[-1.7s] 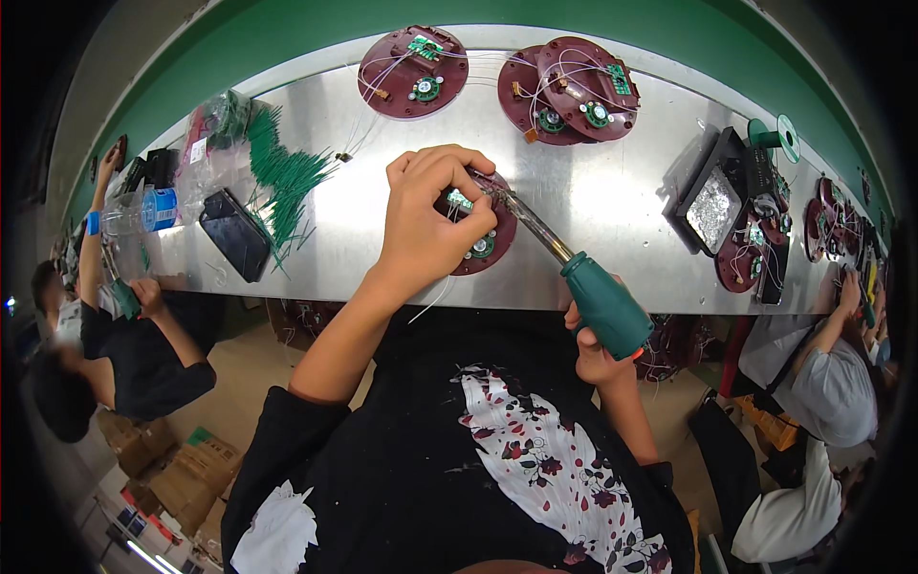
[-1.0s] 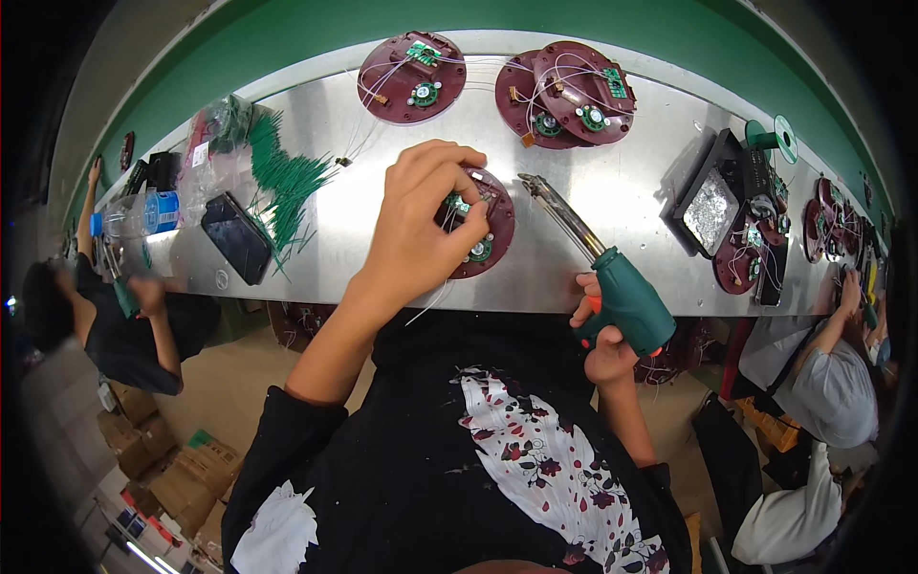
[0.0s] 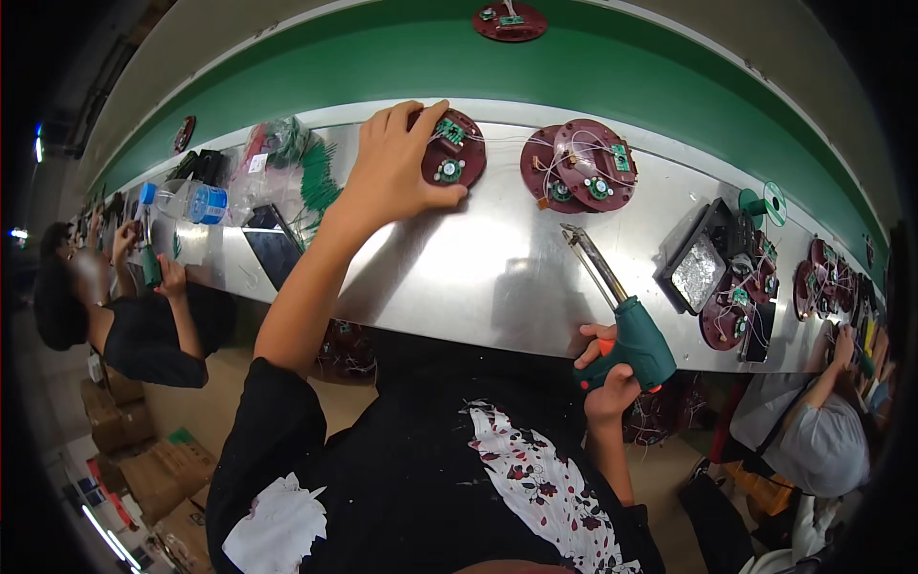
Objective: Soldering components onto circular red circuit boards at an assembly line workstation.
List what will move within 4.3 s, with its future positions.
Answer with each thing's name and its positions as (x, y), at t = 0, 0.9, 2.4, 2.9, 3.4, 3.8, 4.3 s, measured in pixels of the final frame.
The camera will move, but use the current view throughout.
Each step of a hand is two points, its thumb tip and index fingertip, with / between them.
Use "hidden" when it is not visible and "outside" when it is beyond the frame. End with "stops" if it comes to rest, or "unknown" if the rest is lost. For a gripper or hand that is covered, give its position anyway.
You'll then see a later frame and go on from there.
green soldering gun: (638, 337) (642, 316) (587, 327) (615, 321) (620, 319) (621, 321) (631, 322)
round red circuit board: (439, 152) (480, 265) (485, 269) stops
left hand: (459, 194)/(444, 106) (345, 261)/(341, 258) (481, 243)/(470, 225) (485, 242)/(472, 227) (473, 246)/(459, 239) (469, 252)/(450, 254) (499, 241)/(496, 238)
right hand: (629, 373)/(602, 329) (640, 349)/(610, 315) (567, 368)/(565, 323) (599, 360)/(581, 322) (612, 358)/(587, 317) (614, 362)/(583, 326) (624, 363)/(592, 310)

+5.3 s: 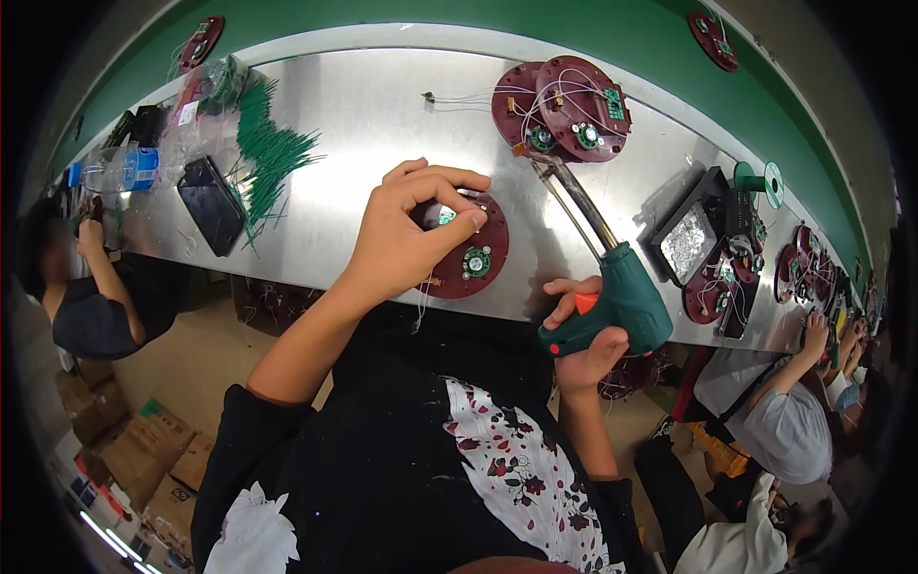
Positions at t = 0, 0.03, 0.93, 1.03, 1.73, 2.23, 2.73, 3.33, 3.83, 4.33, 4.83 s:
green soldering gun: (628, 290) (629, 294) (599, 313) (594, 313) (608, 315) (638, 318) (693, 346) (688, 351) (686, 356) (687, 319) (678, 356)
round red circuit board: (456, 243) (457, 244) (464, 246) (463, 247) (463, 246) (466, 248) (490, 252) outside stops
round red circuit board: (201, 43) (201, 43) (201, 43) (201, 43) (201, 43) (201, 43) (201, 43) outside outside (451, 210) (449, 211)
left hand: (476, 222)/(468, 220) (477, 222)/(467, 221) (480, 230)/(462, 229) (479, 231)/(463, 230) (479, 229)/(461, 228) (477, 228)/(460, 225) (451, 280)/(474, 183) outside (401, 5)/outside (506, 259)/(501, 189) (454, 277)/(453, 240)
right hand: (626, 340)/(578, 278) (625, 343)/(579, 280) (587, 358)/(564, 308) (584, 357)/(560, 315) (595, 361)/(573, 304) (637, 374)/(589, 304) (691, 393)/(645, 321) (682, 402)/(639, 327) (678, 405)/(638, 328) (692, 370)/(638, 307) (666, 413)/(630, 326)

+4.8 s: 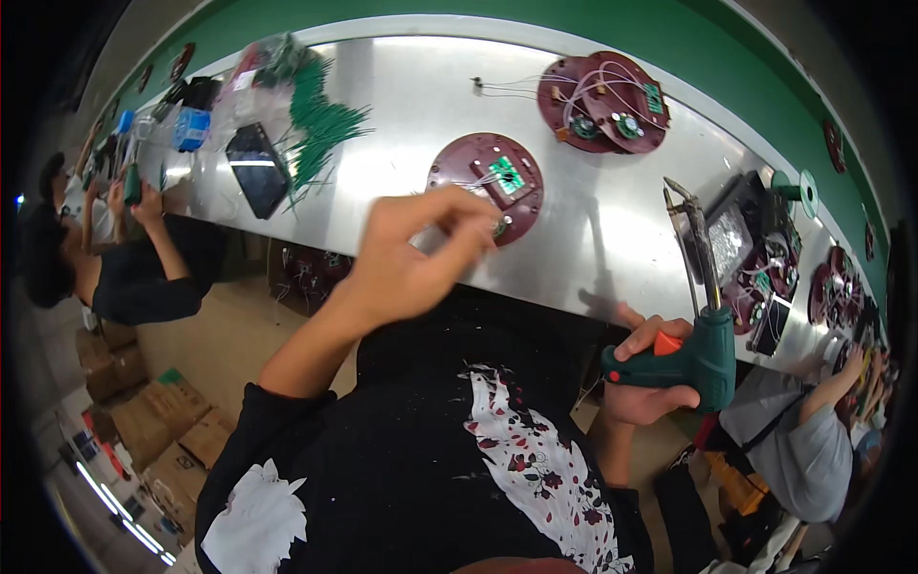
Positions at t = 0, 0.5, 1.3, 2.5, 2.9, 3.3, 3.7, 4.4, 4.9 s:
green soldering gun: (710, 352) (664, 304) (651, 296) (650, 314) (619, 329) (616, 331) (625, 331) (612, 314) (606, 302)
round red circuit board: (486, 189) (486, 189) (486, 189) (521, 228) (520, 227) (521, 227) (519, 228) (517, 236) (508, 230)
left hand: (487, 250)/(488, 216) (394, 202)/(379, 169) (345, 165)/(335, 171) (515, 206)/(510, 199) (521, 209)/(519, 204) (521, 207)/(518, 202) (520, 207)/(517, 203) (515, 210)/(507, 203) (497, 205)/(475, 202)
right hand: (696, 413)/(662, 319) (662, 374)/(604, 281) (644, 355)/(603, 274) (624, 366)/(616, 288) (595, 375)/(593, 304) (588, 373)/(590, 316) (602, 368)/(595, 315) (582, 357)/(604, 288) (574, 344)/(608, 285)

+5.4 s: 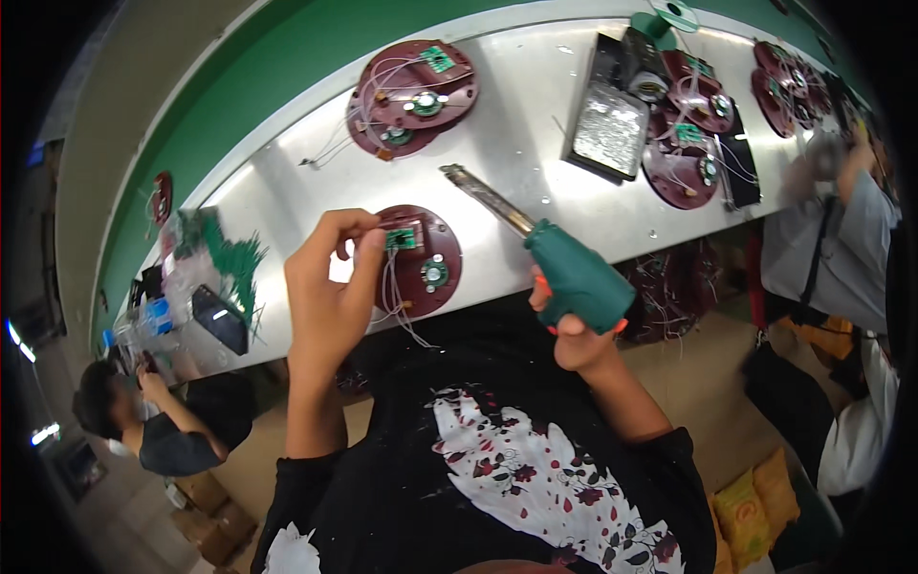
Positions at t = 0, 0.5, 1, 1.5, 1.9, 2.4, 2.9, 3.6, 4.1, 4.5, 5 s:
green soldering gun: (574, 270) (581, 263) (582, 260) (587, 262) (571, 284) (562, 288) (560, 290) (576, 278) (578, 268) (595, 261) (598, 255)
round red circuit board: (410, 261) (406, 258) (403, 259) (410, 264) (412, 268) (415, 268) (416, 267) (412, 267) (408, 264) (332, 249) outside
round red circuit board: (161, 197) (161, 197) (161, 197) (161, 197) (161, 197) (161, 197) (161, 197) (161, 197) (161, 197) (161, 197) (221, 95)
left hand: (369, 235)/(367, 222) (375, 258)/(372, 247) (391, 223)/(380, 223) (414, 234)/(403, 236) (415, 241)/(400, 244) (415, 240)/(402, 244) (415, 240)/(401, 242) (413, 240)/(399, 242) (426, 279)/(402, 247) (351, 298)/(324, 208) (283, 69)/(242, 63)
right hand: (562, 329)/(537, 261) (583, 325)/(541, 256) (576, 320)/(542, 261) (584, 324)/(544, 258) (572, 339)/(539, 275) (551, 350)/(534, 281) (545, 343)/(536, 288) (563, 335)/(548, 265) (577, 331)/(550, 262) (596, 316)/(559, 253) (603, 307)/(568, 239)

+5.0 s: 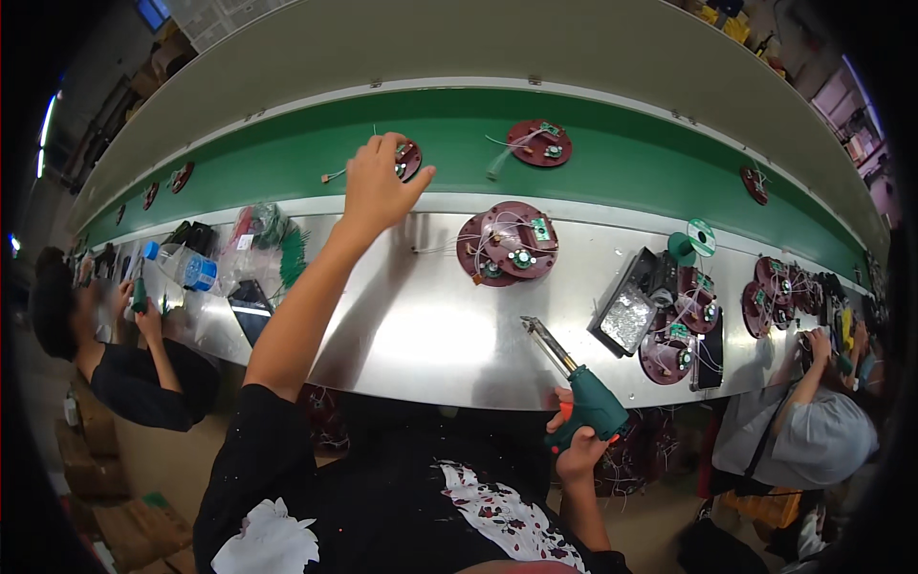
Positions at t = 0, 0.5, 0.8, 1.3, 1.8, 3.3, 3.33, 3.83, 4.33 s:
green soldering gun: (594, 400) (602, 393) (588, 366) (563, 351) (579, 346) (510, 383) (511, 383) (510, 382) (529, 376)
round red circuit board: (393, 159) (410, 216) (411, 342) stops
left hand: (434, 170)/(402, 137) (439, 255)/(421, 178) (455, 373)/(426, 308) (325, 293)/(319, 273) (330, 282)/(328, 278) (410, 324)/(414, 303) stops
right hand: (590, 433)/(574, 387) (600, 425)/(583, 380) (594, 398)/(560, 368) (572, 382)/(534, 356) (597, 373)/(545, 349) (496, 419)/(498, 380) (495, 419)/(499, 378) (483, 419)/(512, 361) (515, 414)/(515, 368)

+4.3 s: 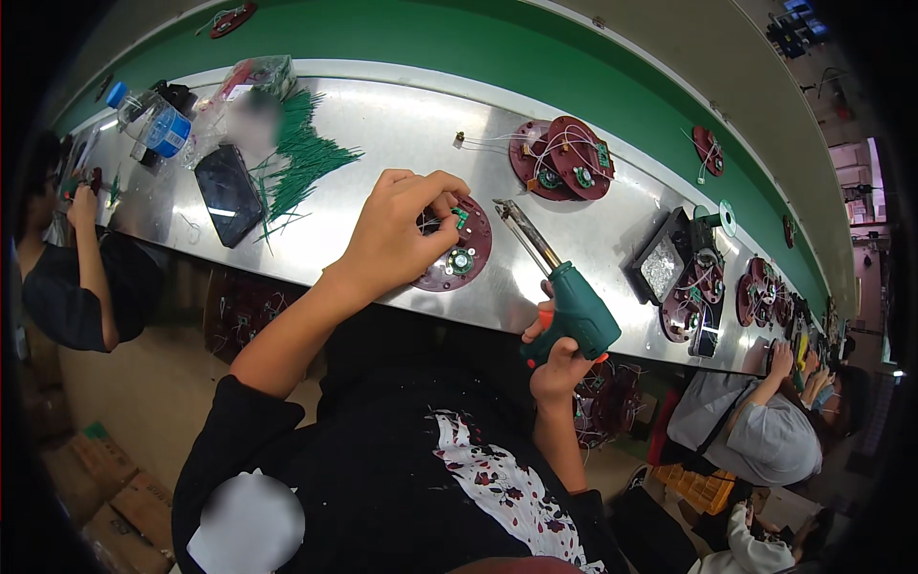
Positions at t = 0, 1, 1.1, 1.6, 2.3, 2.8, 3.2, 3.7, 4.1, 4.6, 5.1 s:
green soldering gun: (579, 304) (602, 310) (603, 308) (599, 309) (608, 311) (611, 313) (609, 320) (598, 320) stops
round red circuit board: (446, 244) (456, 255) (455, 254) (461, 254) (464, 256) (461, 256) (466, 259) (466, 261) (466, 259) (465, 262) (457, 266)
left hand: (449, 223)/(464, 197) (466, 232)/(467, 217) (477, 235)/(478, 219) (475, 247)/(483, 232) (452, 251)/(457, 238) (484, 237)/(482, 227) (485, 244)/(473, 239) (491, 245)/(478, 243) (492, 246)/(480, 247) (490, 247)/(477, 248) (480, 250)/(469, 249)
right hand: (569, 344)/(554, 293) (596, 350)/(563, 299) (598, 349)/(564, 299) (593, 350)/(562, 300) (606, 349)/(570, 300) (612, 349)/(572, 301) (603, 366)/(579, 304) (598, 361)/(570, 312) (589, 360)/(564, 317) stops

